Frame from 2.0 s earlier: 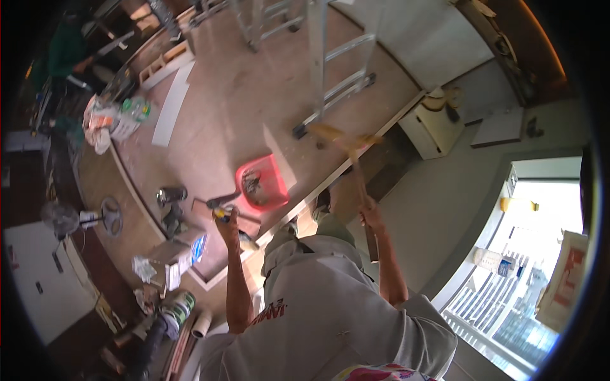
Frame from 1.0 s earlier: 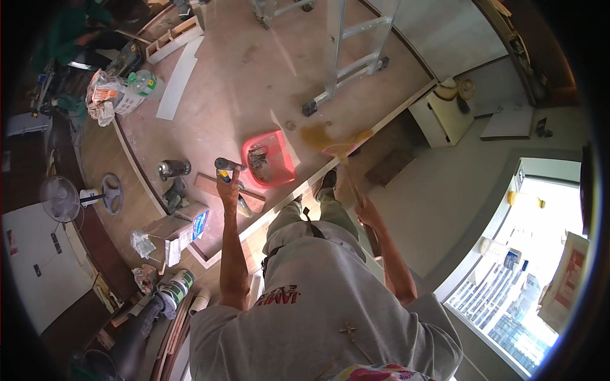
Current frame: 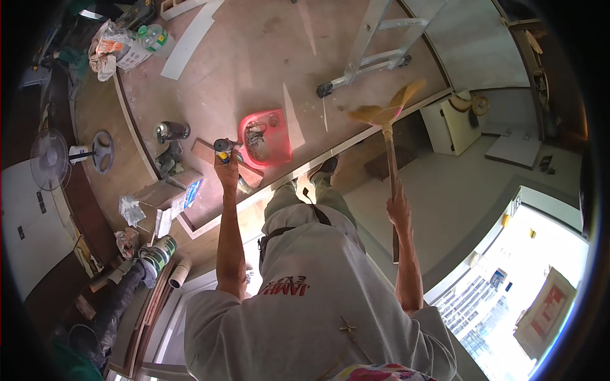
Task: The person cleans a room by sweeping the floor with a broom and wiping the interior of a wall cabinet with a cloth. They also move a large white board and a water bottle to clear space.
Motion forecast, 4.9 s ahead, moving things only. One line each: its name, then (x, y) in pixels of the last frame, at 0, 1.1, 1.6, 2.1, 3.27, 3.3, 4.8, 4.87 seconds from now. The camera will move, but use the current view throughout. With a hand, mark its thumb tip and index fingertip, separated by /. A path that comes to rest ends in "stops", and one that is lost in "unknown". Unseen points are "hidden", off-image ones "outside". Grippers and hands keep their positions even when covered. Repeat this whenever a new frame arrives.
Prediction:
straw broom with wooden handle: (390, 148) (413, 140) (337, 54) (316, 50) (518, 135) (526, 138) (431, 64) (424, 63)
paintbrush with blue and yellow handle: (225, 158) (222, 156) (223, 159) (239, 191) (278, 216) (279, 219) (279, 172) (282, 167)
left hand: (236, 148)/(228, 141) (232, 146)/(225, 142) (234, 152)/(224, 148) (243, 183)/(232, 178) (277, 204)/(270, 200) (279, 208)/(272, 205) (289, 170)/(285, 164) (291, 166)/(287, 160)
right hand: (390, 199)/(398, 182) (386, 189)/(391, 175) (365, 120)/(363, 118) (353, 94)/(354, 94) (442, 120)/(436, 123) (438, 125)/(432, 129) (378, 76)/(382, 70) (368, 92)/(369, 85)

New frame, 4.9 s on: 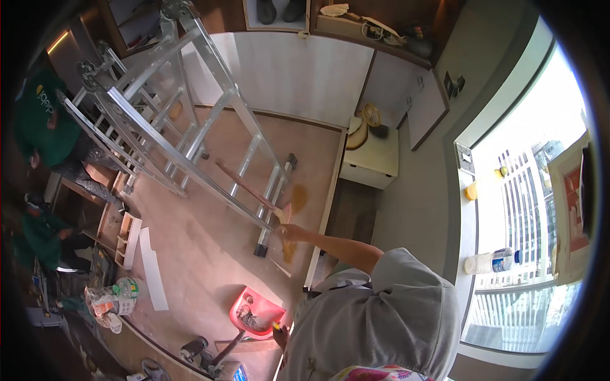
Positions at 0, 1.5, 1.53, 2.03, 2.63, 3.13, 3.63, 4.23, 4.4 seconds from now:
straw broom with wooden handle: (267, 204) (298, 175) (297, 175) (311, 145) (313, 66) stops
paintbrush with blue and yellow handle: (278, 330) (346, 151) (350, 145) (399, 71) (411, 49) (421, 71) (417, 77) (408, 69) (407, 69)
white round plate: (383, 27) (383, 27) (383, 27) (383, 27) (383, 27) (380, 22) (376, 17) (344, 9) (344, 11)
left hand: (283, 325)/(277, 322) (313, 228)/(301, 218) (310, 228)/(298, 219) (328, 176)/(318, 171) (352, 110)/(348, 106) (381, 26)/(379, 30) (374, 21)/(374, 23) (335, 12)/(335, 14) (336, 16)/(336, 19)
right hand: (275, 238)/(273, 229) (341, 154)/(340, 152) (345, 145)/(343, 144) (394, 65)/(391, 64) (406, 45)/(404, 40) (415, 67)/(413, 63) (410, 74)/(409, 70) (401, 66)/(399, 62) (401, 66)/(398, 62)

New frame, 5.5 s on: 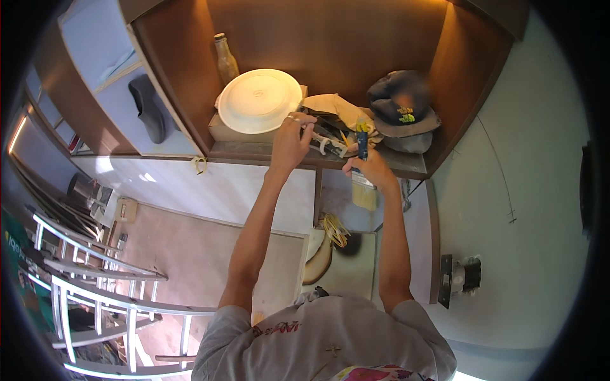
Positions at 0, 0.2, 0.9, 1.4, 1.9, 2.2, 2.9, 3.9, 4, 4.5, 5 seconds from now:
paintbrush with blue and yellow handle: (363, 164) (361, 168) (363, 165) (361, 167) (366, 168) (367, 167) (375, 172) (363, 240) (364, 255) (376, 254) (370, 213)
beige canvas tool bag: (336, 122) (340, 122) (341, 129) (340, 125) (344, 123) (343, 122) (342, 123) (359, 141) stops
flat gray metal scraper blade: hidden hidden (340, 103) hidden hidden hidden hidden (335, 237) (334, 254) (282, 272) (287, 298)
left hand: (310, 126)/(311, 121) (329, 128)/(333, 121) (330, 98)/(328, 96) (330, 127)/(331, 125) (332, 123)/(332, 119) (337, 116)/(335, 111) (340, 110)/(340, 105) (323, 240)/(324, 228) (325, 265)/(325, 257) (277, 278)/(276, 278) (283, 304)/(282, 303)
right hand: (352, 161)/(351, 151) (351, 168)/(350, 155) (352, 164)/(350, 151) (352, 164)/(347, 151) (356, 168)/(351, 150) (356, 166)/(352, 149) (365, 170)/(363, 151) (352, 234)/(351, 237) (350, 254)/(349, 256) (366, 252)/(368, 250) (365, 210)/(366, 204)

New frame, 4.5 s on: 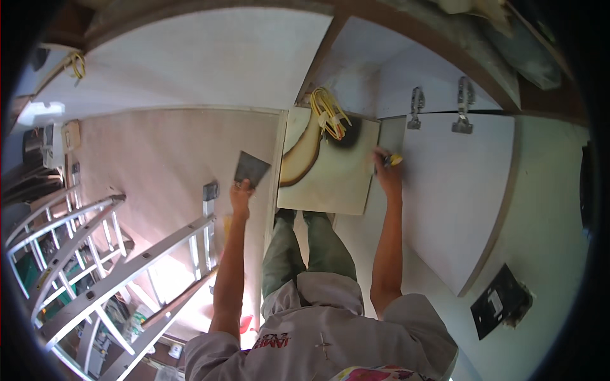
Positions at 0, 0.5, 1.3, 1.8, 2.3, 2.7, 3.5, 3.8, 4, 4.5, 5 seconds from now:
paintbrush with blue and yellow handle: (387, 162) (396, 107) (423, 79) (448, 75) (390, 96) (384, 98) (393, 87) (393, 87) (381, 77) (382, 97) (383, 118)
flat gray metal scraper blade: (252, 170) (261, 199) (254, 213) (255, 210) (255, 212) (259, 210) (258, 214) (259, 219) (256, 223) (258, 214) (309, 171)
left hand: (246, 180)/(245, 179) (257, 208)/(255, 206) (250, 220)/(248, 217) (250, 219)/(248, 216) (249, 221)/(248, 222) (254, 219)/(253, 217) (254, 222)/(254, 222) (254, 227)/(254, 227) (253, 231)/(253, 232) (253, 222)/(251, 220) (302, 162)/(301, 152)
right hand: (375, 156)/(376, 152) (389, 101)/(391, 91) (415, 69)/(410, 59) (436, 62)/(433, 50) (380, 93)/(385, 93) (377, 91)/(379, 92) (386, 83)/(387, 82) (386, 84)/(389, 81) (362, 72)/(363, 67) (349, 71)/(351, 67) (379, 111)/(384, 107)

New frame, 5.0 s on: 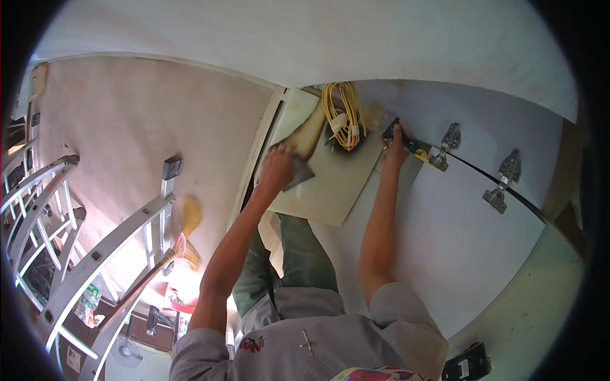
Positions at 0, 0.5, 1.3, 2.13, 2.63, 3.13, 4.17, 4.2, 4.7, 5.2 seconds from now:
paintbrush with blue and yellow handle: (398, 135) (408, 142) hidden hidden hidden hidden (389, 107) (389, 105) (385, 68) (366, 65)
coiled bundle of yellow wires: (343, 114) (352, 107) (360, 92) (359, 96) (359, 96) (361, 98) (358, 100) (356, 99) (334, 112) (329, 115)
left hand: (290, 160)/(291, 147) (384, 149)/(383, 129) (385, 105)/(373, 79) (386, 105)/(375, 80) (386, 108)/(377, 79) (386, 113)/(377, 82) (372, 122)/(369, 94) (372, 123)/(371, 96) (336, 148)/(337, 127) (329, 152)/(333, 133)
right hand: (398, 127)/(402, 122) (408, 135)/(410, 129) (376, 130)/(379, 123) (391, 96)/(393, 90) (366, 106)/(369, 100) (370, 159)/(372, 153) (376, 135)/(378, 129) (378, 128)/(380, 123) (372, 59)/(372, 54) (356, 57)/(355, 54)

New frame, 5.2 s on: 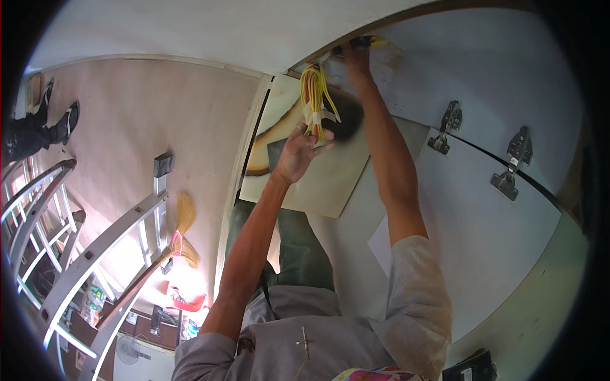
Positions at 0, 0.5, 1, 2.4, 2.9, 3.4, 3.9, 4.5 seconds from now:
paintbrush with blue and yellow handle: (353, 45) (344, 46) (348, 48) hidden hidden hidden (345, 36) (380, 30)
coiled bundle of yellow wires: (315, 99) (301, 101) (308, 101) (320, 98) stops
left hand: (314, 137)/(319, 117) (295, 138)/(298, 117) (308, 140)/(310, 119) (218, 176)/(211, 162) (250, 171)/(239, 158) (260, 169)/(247, 157) (261, 167)/(251, 154) (267, 167)/(250, 149)
right hand: (340, 37)/(340, 35) (333, 47)/(330, 41) (336, 43)/(339, 39) (358, 9)/(359, 18) outside/(353, 4) (342, 0)/(345, 6) (348, 26)/(346, 27) (362, 29)/(360, 21)

